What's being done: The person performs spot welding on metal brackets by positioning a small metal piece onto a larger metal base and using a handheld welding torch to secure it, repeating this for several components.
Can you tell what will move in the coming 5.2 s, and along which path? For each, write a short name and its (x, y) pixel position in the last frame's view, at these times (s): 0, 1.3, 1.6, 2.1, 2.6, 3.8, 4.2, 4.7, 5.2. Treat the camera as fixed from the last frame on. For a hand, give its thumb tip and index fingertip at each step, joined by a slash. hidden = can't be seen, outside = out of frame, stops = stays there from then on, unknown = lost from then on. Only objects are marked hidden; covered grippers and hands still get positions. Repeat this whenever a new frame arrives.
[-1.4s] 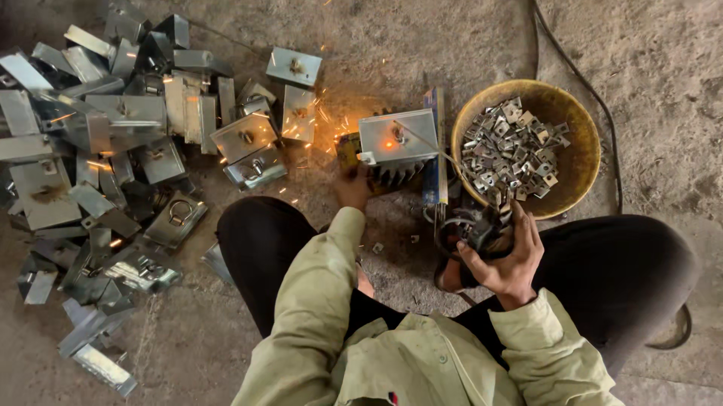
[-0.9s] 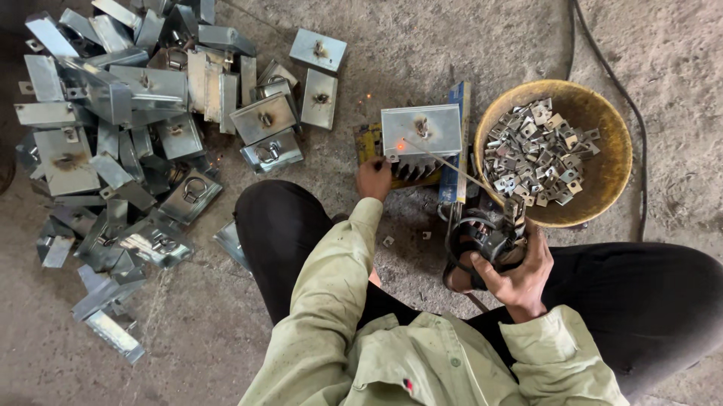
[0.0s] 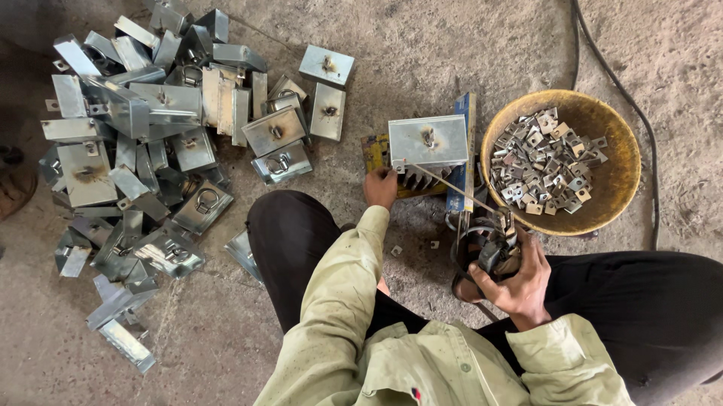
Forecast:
welding electrode holder with rod: (500, 248) (495, 249) (495, 245) (504, 244) (540, 239) (562, 237) (511, 241) (503, 237) (507, 231)
rectangular metal box with central loop: (428, 141) (428, 141) (428, 141) (428, 141) (428, 141) (423, 149) (395, 136) stops
small square metal tab with hole: (399, 166) hidden hidden hidden (400, 167) hidden (430, 146) hidden hidden
left hand: (393, 170)/(392, 171) (391, 170)/(388, 170) (391, 171)/(386, 174) (394, 170)/(390, 171) (391, 172)/(390, 170) (400, 170)/(400, 166) (384, 162)/(382, 160) (386, 165)/(382, 159) (385, 168)/(378, 154)
right hand: (471, 266)/(473, 265) (471, 266)/(502, 232) (468, 267)/(504, 230) (478, 262)/(515, 220) (511, 255)/(551, 220) (533, 250)/(575, 220) (488, 259)/(540, 216) (477, 253)/(524, 208) (480, 252)/(527, 204)

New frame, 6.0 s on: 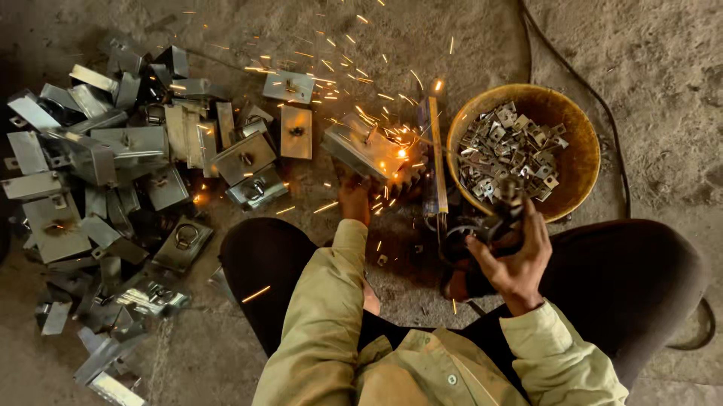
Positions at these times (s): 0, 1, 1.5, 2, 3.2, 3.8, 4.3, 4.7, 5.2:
welding electrode holder with rod: (499, 220) (560, 214) (588, 215) (598, 208) (617, 203) (594, 209) (549, 208) (474, 224) (470, 216)
rectangular metal box with central loop: (363, 149) (385, 138) (389, 150) stops
small square metal tab with hole: hidden hidden hidden hidden hidden (482, 162) (421, 195) (353, 187) (362, 186)
left hand: (369, 178)/(367, 172) (408, 156)/(407, 156) (445, 178)/(440, 182) (468, 189)/(474, 179) (480, 184)/(480, 179) (488, 165)/(487, 158) (434, 197)/(425, 190) (357, 193)/(356, 192) (361, 190)/(360, 189)
right hand: (471, 239)/(516, 201) (528, 231)/(576, 187) (554, 223)/(606, 189) (563, 217)/(614, 187) (589, 209)/(626, 177) (568, 214)/(600, 186) (522, 219)/(561, 191) (445, 225)/(500, 190) (443, 228)/(489, 196)

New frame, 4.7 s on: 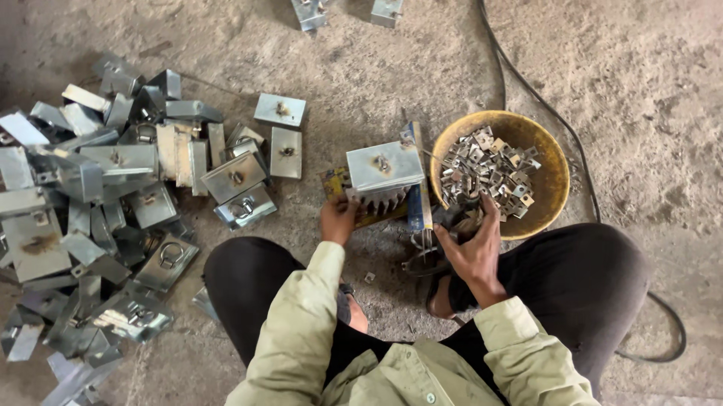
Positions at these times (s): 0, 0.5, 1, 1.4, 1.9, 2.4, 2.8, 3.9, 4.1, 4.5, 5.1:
welding electrode holder with rod: (467, 226) (463, 217) (453, 241) (453, 244) (450, 246) (446, 245) (448, 240) (485, 231) (491, 226) (498, 222) (473, 230)
rectangular metal box with central loop: (384, 166) (384, 166) (384, 166) (384, 166) (384, 166) (384, 166) (384, 166) (384, 166) (386, 165) (376, 176) (355, 162)
small square metal tab with hole: (407, 133) (407, 133) (407, 133) (407, 133) (407, 133) (407, 133) (407, 133) (407, 133) (407, 135) (364, 143) hidden
small square metal tab with hole: (351, 195) (359, 195) (361, 189) (363, 190) hidden hidden hidden (365, 190) (363, 193) (388, 210) (384, 167)
left hand: (356, 201)/(354, 200) (359, 199)/(358, 199) (358, 192)/(360, 200) (360, 193)/(365, 201) (361, 193)/(367, 202) (360, 195)/(365, 202) (359, 198)/(353, 194) (349, 180)/(347, 183) (348, 153)/(340, 149) (343, 192)/(356, 191) (351, 194)/(348, 184)
right hand: (440, 227)/(490, 194) (438, 228)/(480, 198) (435, 259)/(467, 219) (436, 261)/(463, 218) (433, 261)/(460, 218) (428, 259)/(449, 221) (429, 256)/(455, 213) (461, 238)/(498, 207) (464, 236)/(499, 206) (472, 233)/(504, 205) (455, 240)/(490, 210)

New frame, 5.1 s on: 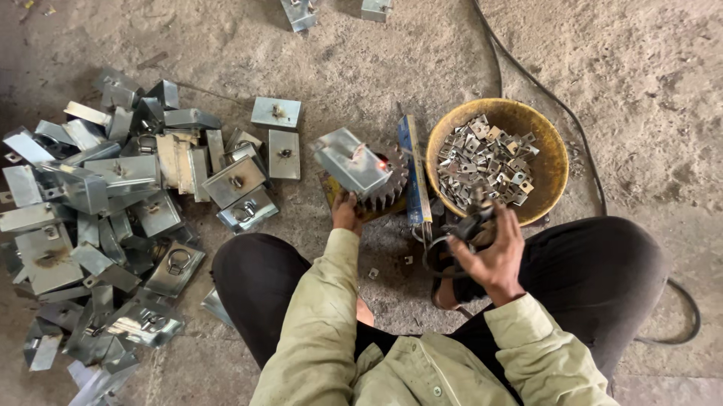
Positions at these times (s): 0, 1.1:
welding electrode holder with rod: (474, 224) (453, 237)
right hand: (456, 236)/(490, 203) (435, 253)/(462, 211)

